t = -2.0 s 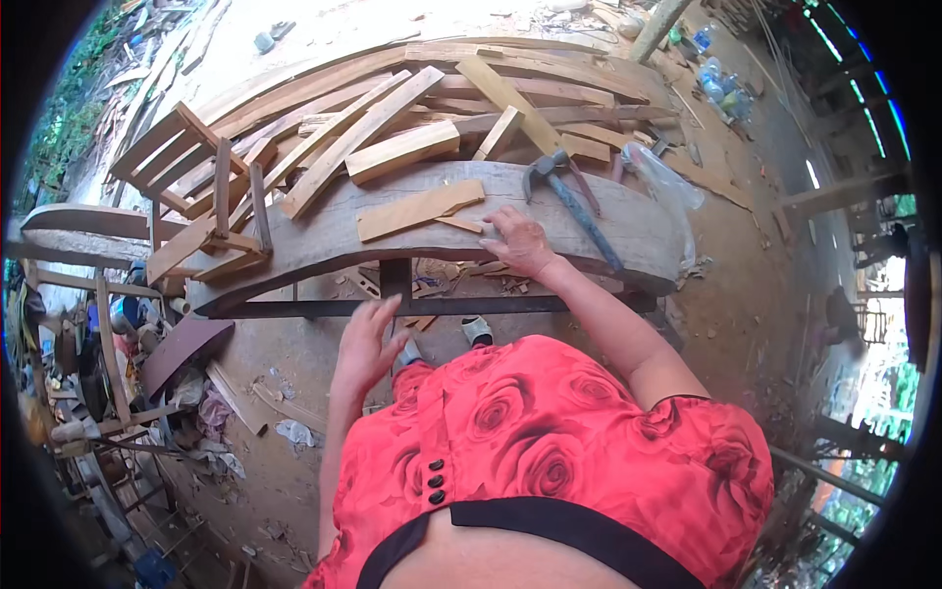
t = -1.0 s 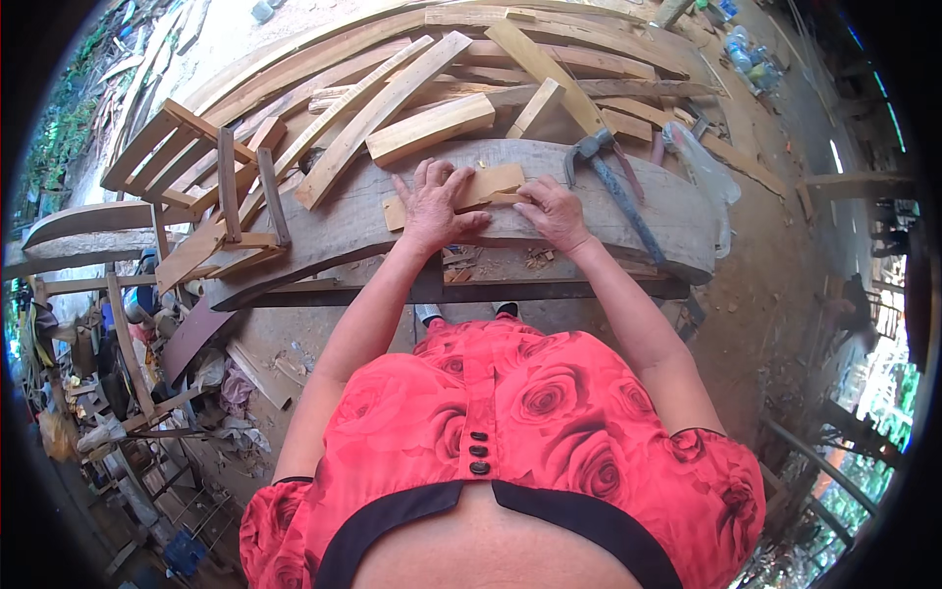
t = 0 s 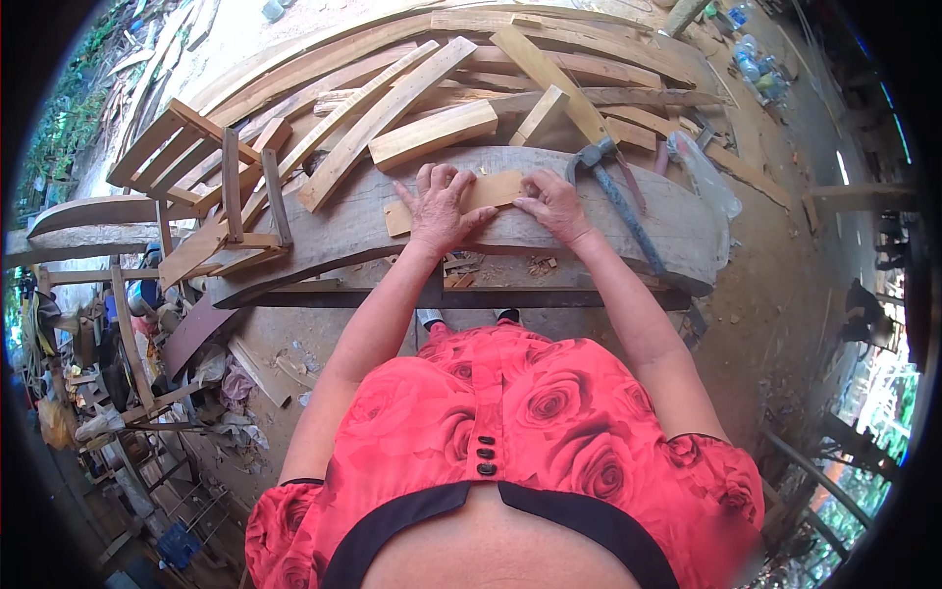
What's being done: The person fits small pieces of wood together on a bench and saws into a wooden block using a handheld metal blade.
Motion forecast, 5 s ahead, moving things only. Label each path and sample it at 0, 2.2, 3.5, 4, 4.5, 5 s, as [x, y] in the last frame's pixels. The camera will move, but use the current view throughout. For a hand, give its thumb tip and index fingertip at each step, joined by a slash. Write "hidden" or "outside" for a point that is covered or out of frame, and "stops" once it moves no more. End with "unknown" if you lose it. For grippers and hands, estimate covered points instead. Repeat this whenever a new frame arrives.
small wood sliver: [505, 199] [495, 174] hidden hidden hidden hidden
claw hammer: [614, 197] [614, 197] [614, 197] [612, 189] [616, 179] [564, 192]
right hand: [519, 203]/[530, 190] [512, 178]/[505, 167] [514, 188]/[501, 173] [608, 208]/[620, 185] [611, 184]/[610, 173] [563, 205]/[565, 184]

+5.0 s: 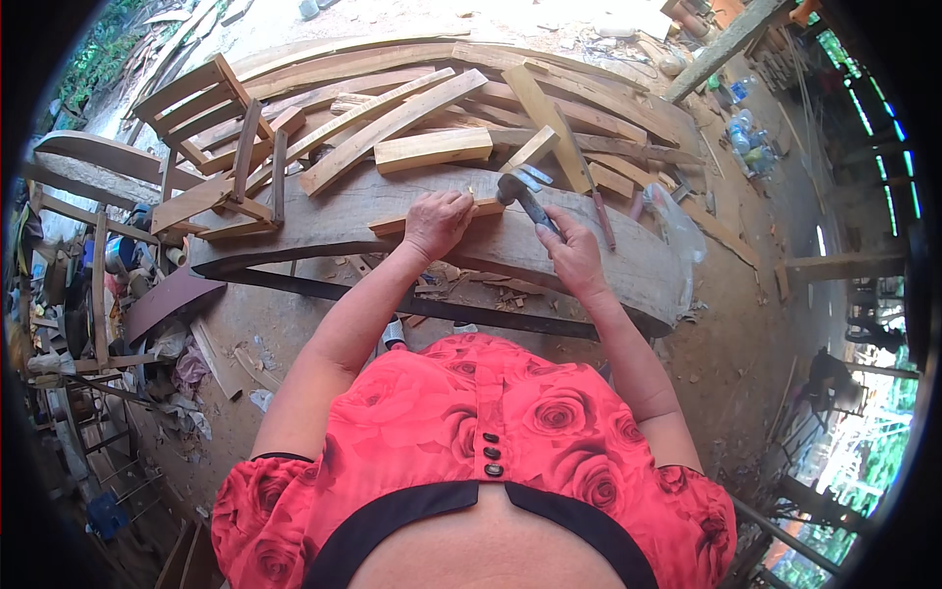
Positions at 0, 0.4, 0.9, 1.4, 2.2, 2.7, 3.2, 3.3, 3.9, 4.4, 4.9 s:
flat wooden slat: [436, 215] [436, 215] [435, 219] [434, 218] [434, 219] [441, 217] [454, 228] [454, 228] [452, 236] [454, 235] [441, 244]
claw hammer: [540, 218] [542, 216] [527, 221] [525, 217] [526, 216] [556, 218] [579, 245] stops
left hand: [473, 208]/[467, 205] [473, 209]/[466, 206] [473, 209]/[465, 208] [467, 210]/[460, 206] [470, 210]/[463, 207] [468, 210]/[461, 208] [469, 232]/[466, 227] [469, 235]/[467, 229] [465, 252]/[463, 230] [440, 296]/[435, 269] [466, 290]/[479, 270]
right hand: [538, 229]/[543, 212] [537, 227]/[540, 208] [525, 231]/[530, 210] [525, 230]/[525, 213] [523, 229]/[526, 208] [549, 234]/[551, 218] [574, 255]/[583, 238] [571, 250]/[583, 230] [500, 244]/[492, 211] [501, 242]/[492, 210] [549, 246]/[552, 222]

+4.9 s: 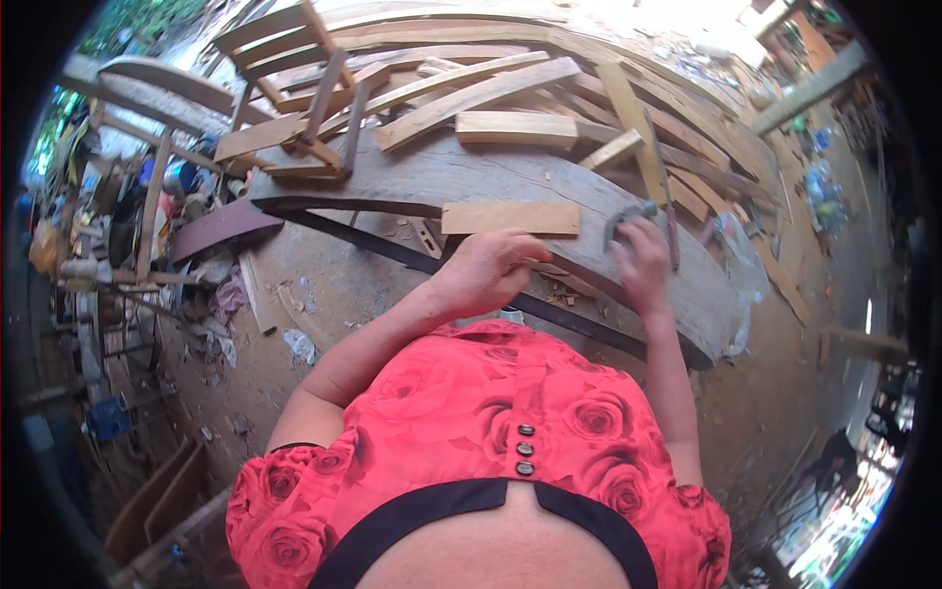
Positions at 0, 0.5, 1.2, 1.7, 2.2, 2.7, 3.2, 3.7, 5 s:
claw hammer: [636, 253] [636, 253] [636, 253] [636, 253] [636, 253] [636, 253] [636, 253] [649, 261] [594, 233]
left hand: [525, 273]/[542, 257] [516, 498]/[574, 522] [638, 517]/[738, 509] [650, 555]/[747, 550] [553, 239]/[555, 191] [561, 236]/[557, 204] [560, 224]/[552, 187] [566, 224]/[557, 191] [570, 225]/[561, 193]
right hand: [614, 249]/[623, 226] [635, 277]/[658, 258] [633, 276]/[656, 258] [635, 273]/[659, 256] [634, 277]/[658, 260] [636, 278]/[660, 261] [634, 275]/[658, 260] [651, 272]/[665, 262] [613, 242]/[619, 262]

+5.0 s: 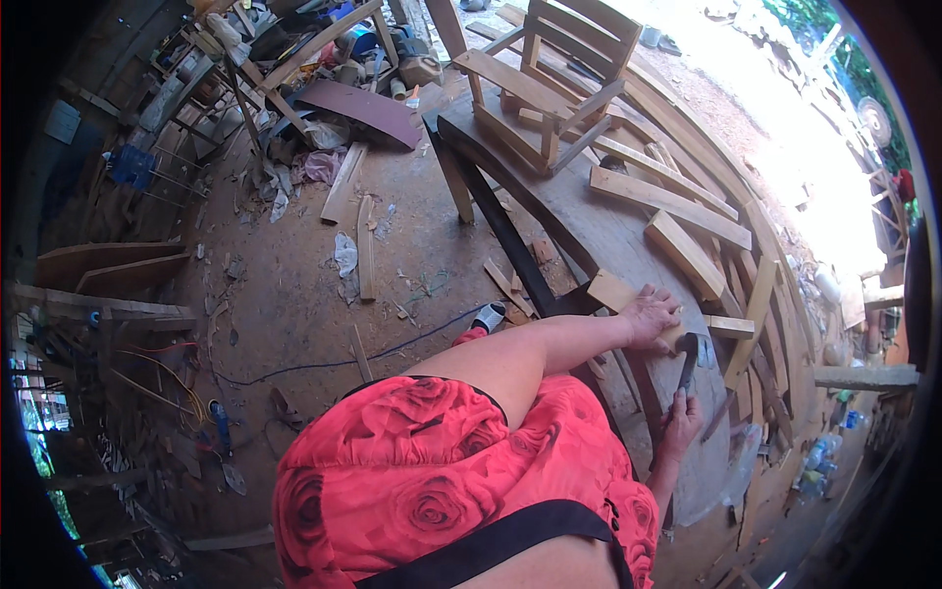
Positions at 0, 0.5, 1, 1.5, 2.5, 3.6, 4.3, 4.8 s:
flat wooden slat: [636, 308] [632, 308] [634, 308] [634, 309] [467, 292] [387, 141] [521, 62] [565, 77]
claw hammer: [686, 375] [695, 387] [696, 412] stops
left hand: [662, 352]/[673, 324] [657, 345]/[669, 319] [654, 347]/[672, 314] [655, 343]/[671, 316] [478, 241]/[500, 260] [373, 92]/[394, 106] [541, 62]/[544, 52] [580, 81]/[581, 76]
right hand: [683, 389]/[675, 406] [679, 395]/[672, 403] [677, 413]/[690, 419] [678, 413]/[688, 420] [662, 352]/[683, 339] [607, 265]/[631, 256] [612, 286]/[636, 280] [609, 306]/[648, 306]

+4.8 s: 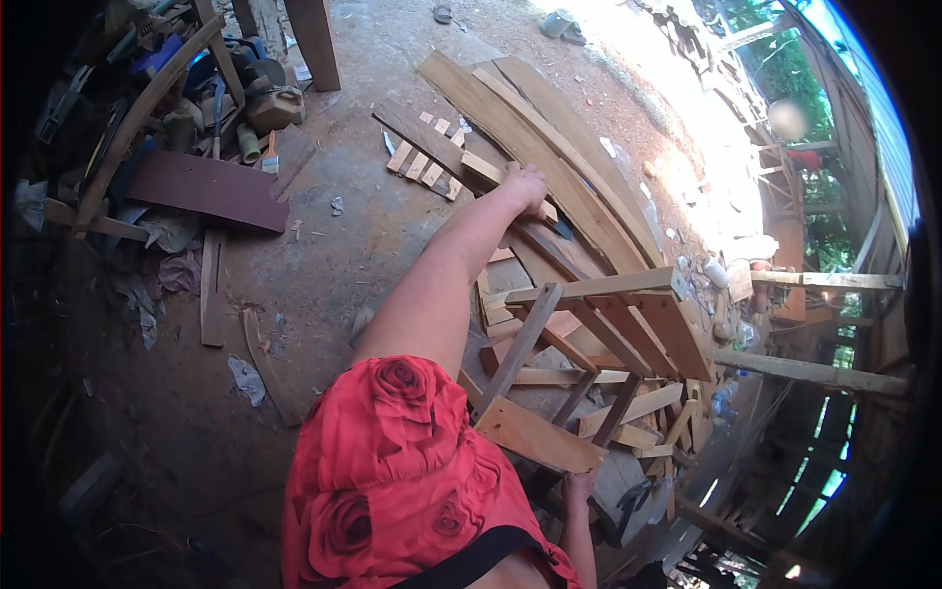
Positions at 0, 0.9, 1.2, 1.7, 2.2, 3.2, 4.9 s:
narrow saw blade with reddish handle: [655, 477] [655, 477] [655, 477] [655, 477] [655, 477] [656, 475] [669, 514]
left hand: [540, 218]/[537, 199] [367, 307]/[362, 284] [415, 348]/[414, 310] [488, 441]/[495, 406] [468, 442]/[493, 409] [656, 476]/[669, 462] [641, 441]/[648, 426]
right hand: [566, 464]/[594, 454] [566, 458]/[586, 443] [559, 457]/[575, 445] [432, 579]/[433, 577] [499, 547]/[504, 541] [613, 507]/[623, 504] [647, 529]/[649, 523]

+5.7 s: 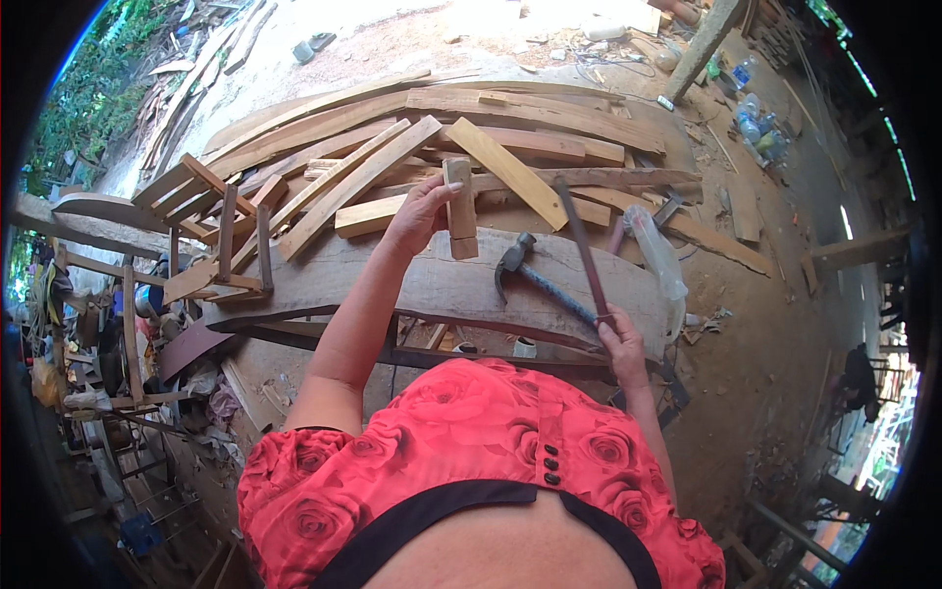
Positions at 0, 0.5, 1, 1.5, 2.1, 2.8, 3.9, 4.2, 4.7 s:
claw hammer: [545, 284] [545, 284] [479, 239] [514, 217] stops
narrow saw blade with reddish handle: [584, 253] [564, 239] [499, 208] [608, 270] [719, 365] [708, 360] [705, 385] [699, 395] [695, 384]
short notched wooden block: [461, 209] [394, 242] [363, 273] [445, 263] [619, 300] [638, 306] stops
clear plastic bag: [659, 265] [659, 265] [659, 265] [659, 265] [659, 265] [673, 283] [683, 151] [676, 141] [647, 182]
left hand: [455, 185]/[466, 178] [392, 218]/[397, 212] [380, 261]/[375, 236] [459, 274]/[457, 241] [619, 274]/[606, 262] [641, 256]/[672, 230] [662, 137]/[658, 139] [638, 123]/[629, 113] [632, 268]/[653, 243]
right hand: [603, 325]/[601, 314] [569, 303]/[577, 288] [500, 266]/[508, 256] [584, 311]/[578, 307] [699, 396]/[687, 391] [696, 388]/[685, 387] [682, 412]/[672, 412] [674, 421]/[664, 420] [673, 412]/[662, 411]

